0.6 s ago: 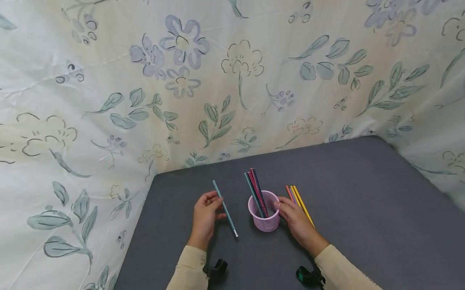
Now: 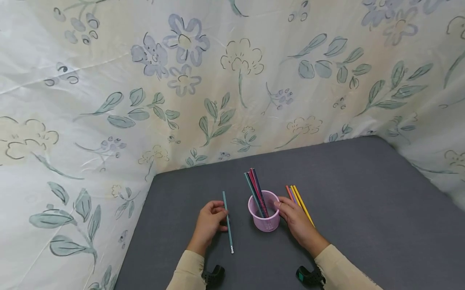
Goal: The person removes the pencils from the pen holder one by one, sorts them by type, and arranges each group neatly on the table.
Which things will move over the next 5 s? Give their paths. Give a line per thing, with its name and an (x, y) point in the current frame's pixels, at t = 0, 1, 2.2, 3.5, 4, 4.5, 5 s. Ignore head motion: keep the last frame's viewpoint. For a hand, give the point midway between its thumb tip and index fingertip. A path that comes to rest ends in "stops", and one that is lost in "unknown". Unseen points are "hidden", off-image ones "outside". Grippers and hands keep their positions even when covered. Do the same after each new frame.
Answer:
teal pencil with white eraser: (228, 222) (241, 218) stops
teal pencil with white eraser: (254, 195) (254, 195) (254, 195) (255, 195) (251, 194) (244, 188) (238, 185)
left hand: (227, 209) (226, 210) (236, 198) (256, 194) (252, 190) (244, 183) (236, 177)

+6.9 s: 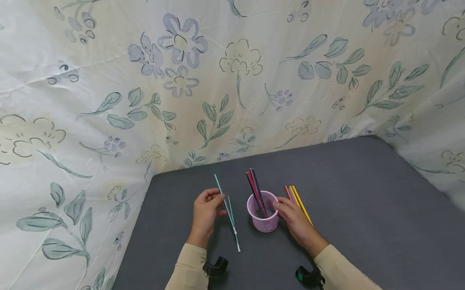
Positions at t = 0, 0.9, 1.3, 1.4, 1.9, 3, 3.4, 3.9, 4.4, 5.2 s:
teal pencil with white eraser: (226, 205) (227, 222) (228, 227) (228, 226) (236, 231) stops
left hand: (224, 194) (225, 207) (226, 211) (226, 211) (224, 211) (236, 198) (245, 194) (252, 190) (255, 191) (248, 188)

